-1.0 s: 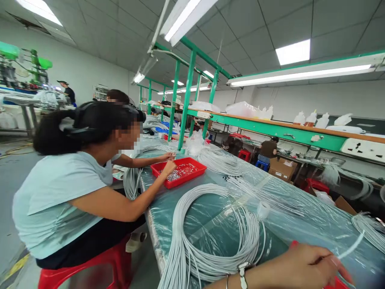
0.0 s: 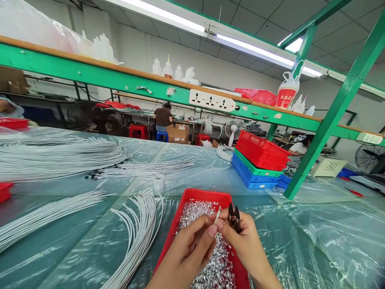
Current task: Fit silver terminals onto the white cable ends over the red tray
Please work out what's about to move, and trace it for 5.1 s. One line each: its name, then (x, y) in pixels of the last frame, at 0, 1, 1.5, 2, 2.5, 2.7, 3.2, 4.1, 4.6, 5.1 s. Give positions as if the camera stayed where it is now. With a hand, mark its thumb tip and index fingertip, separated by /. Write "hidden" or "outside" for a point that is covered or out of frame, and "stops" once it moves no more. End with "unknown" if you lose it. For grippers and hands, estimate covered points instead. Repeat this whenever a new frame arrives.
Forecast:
white cable: (217, 217) (214, 225) (212, 226) (214, 227) (213, 231) (203, 242) (220, 243) (219, 245) (221, 247) (214, 222)
black thread snips: (235, 220) (224, 224) (221, 224) (227, 229) (225, 231) (222, 226) (250, 250) (242, 239) (238, 230) (239, 218)
left hand: (219, 224)/(217, 244) (212, 227)/(219, 237) (210, 229)/(218, 234) (206, 233)/(217, 229) (202, 234)/(213, 232) (196, 240)/(206, 241) (210, 245)/(225, 246) (211, 240)/(218, 248) (213, 242)/(222, 249) (210, 225)/(216, 234)
right hand: (213, 220)/(211, 221) (228, 222)/(214, 214) (224, 230)/(214, 219) (219, 231)/(215, 218) (222, 235)/(215, 222) (216, 225)/(210, 217) (223, 237)/(222, 238) (221, 241)/(232, 250) (219, 242)/(234, 248) (223, 217)/(222, 224)

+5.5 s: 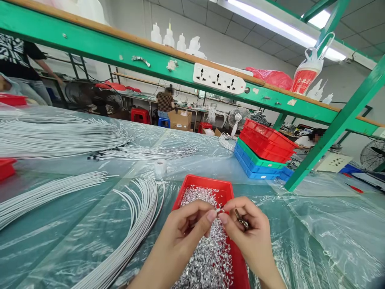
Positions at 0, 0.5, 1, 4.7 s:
black thread snips: (242, 220) (241, 220) (242, 218) (361, 228)
left hand: (216, 210)/(219, 226) (216, 206)/(216, 225) (216, 208)/(217, 219) (197, 179)/(196, 178)
right hand: (219, 214)/(224, 216) (220, 211)/(220, 213) (219, 207)/(220, 214) (328, 216)/(308, 236)

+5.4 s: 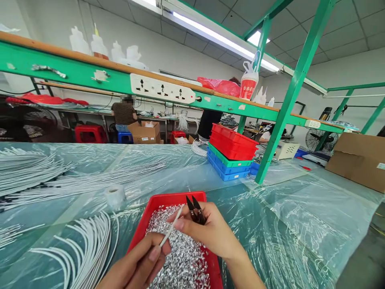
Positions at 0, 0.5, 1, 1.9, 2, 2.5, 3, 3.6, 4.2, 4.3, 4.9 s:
white cable: (171, 229) (164, 232) (162, 229) (162, 229) (162, 228) (157, 233) (158, 236) (156, 232) (166, 235) (167, 235) (172, 236)
black thread snips: (196, 212) (188, 214) (188, 216) (168, 228) (167, 228) (169, 227) (172, 226) (181, 217) (190, 232) stops
right hand: (166, 232)/(171, 232) (158, 231)/(167, 233) (161, 224)/(162, 231) (165, 224)/(166, 243) (164, 224)/(163, 240) (164, 225)/(163, 217) (163, 229)/(164, 216) (168, 223)/(168, 217) (177, 232)/(168, 232) (179, 234)/(169, 235) (188, 238)/(183, 244)

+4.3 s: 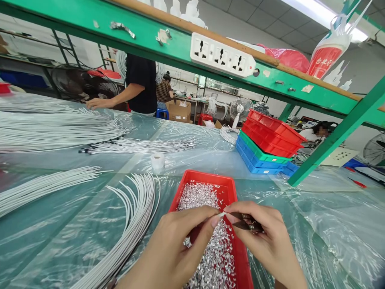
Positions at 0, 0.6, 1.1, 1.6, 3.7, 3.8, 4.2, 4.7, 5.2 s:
white cable: (220, 216) (220, 216) (223, 220) (225, 226) (217, 229) (221, 226) (218, 222) (220, 225) (221, 229)
black thread snips: (247, 222) (241, 219) (246, 216) (242, 210) hidden hidden (239, 217) (240, 214) (243, 219)
left hand: (219, 218)/(228, 227) (211, 216)/(221, 219) (213, 222)/(220, 225) (209, 220)/(224, 225) (216, 228)/(214, 231) (215, 226)/(214, 230) (211, 220)/(216, 228) (210, 223)/(219, 228) (214, 227)/(220, 230)
right hand: (229, 218)/(223, 217) (235, 224)/(233, 229) (226, 220)/(234, 228) (227, 227)/(236, 229) unknown

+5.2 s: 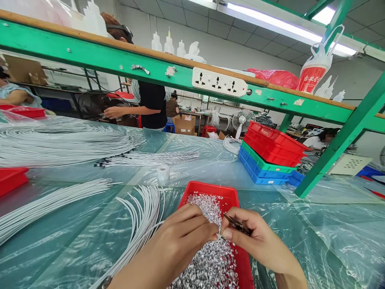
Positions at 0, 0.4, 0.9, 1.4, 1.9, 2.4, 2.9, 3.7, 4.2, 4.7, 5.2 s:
white cable: (218, 235) (220, 234) (221, 236) (221, 235) (213, 230) (213, 233) (215, 239) (218, 233) (213, 231) (207, 224) (213, 223)
black thread snips: (239, 226) (240, 229) (240, 229) (239, 232) (227, 228) (231, 229) (233, 227) (238, 240) (223, 255) (215, 259) (257, 232)
left hand: (212, 232)/(218, 237) (216, 233)/(220, 238) (216, 234)/(219, 244) (215, 236)/(215, 242) (209, 227)/(212, 238) (208, 228)/(211, 240) (205, 234)/(214, 243) (208, 234)/(219, 232) (210, 229)/(208, 244) (209, 220)/(202, 244) (209, 220)/(212, 234)
right hand: (217, 233)/(222, 238) (221, 234)/(225, 242) (222, 233)/(232, 243) (228, 236)/(220, 239) (225, 234)/(219, 235) (215, 232)/(223, 239) (216, 233)/(225, 241) (232, 236)/(222, 239) (241, 244)/(216, 241) (227, 236)/(205, 236) (236, 218)/(229, 212)

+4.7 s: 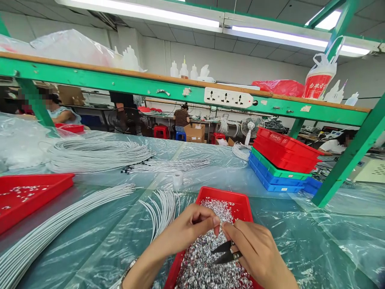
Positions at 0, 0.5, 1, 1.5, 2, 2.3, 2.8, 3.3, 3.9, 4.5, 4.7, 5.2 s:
white cable: (220, 223) (226, 221) (222, 217) (220, 213) (223, 216) (223, 218) (229, 222) (206, 216) (227, 229) (233, 234) (237, 239) (237, 235)
black thread snips: (229, 253) (266, 231) (232, 223) (228, 224) (229, 225) (229, 224) (232, 225) (224, 225) (258, 248) (259, 233) (258, 229) (254, 221)
left hand: (222, 219)/(217, 241) (222, 218)/(226, 231) (216, 219)/(225, 223) (213, 217)/(223, 217) (216, 220)/(225, 220) (217, 221)/(227, 220) (222, 223)/(229, 223) (200, 216)/(208, 214) (217, 225)/(225, 228) (223, 241)/(234, 238) (224, 245)/(237, 241) (219, 255)/(237, 244)
right hand: (239, 233)/(219, 234) (247, 218)/(239, 213) (233, 229)/(223, 217) (228, 228)/(218, 220) (229, 226)/(218, 219) (230, 227)/(216, 223) (235, 228)/(220, 222) (228, 226)/(218, 234) (238, 233)/(229, 228) (237, 237)/(242, 247) (237, 244)/(245, 249) (232, 237)/(246, 245)

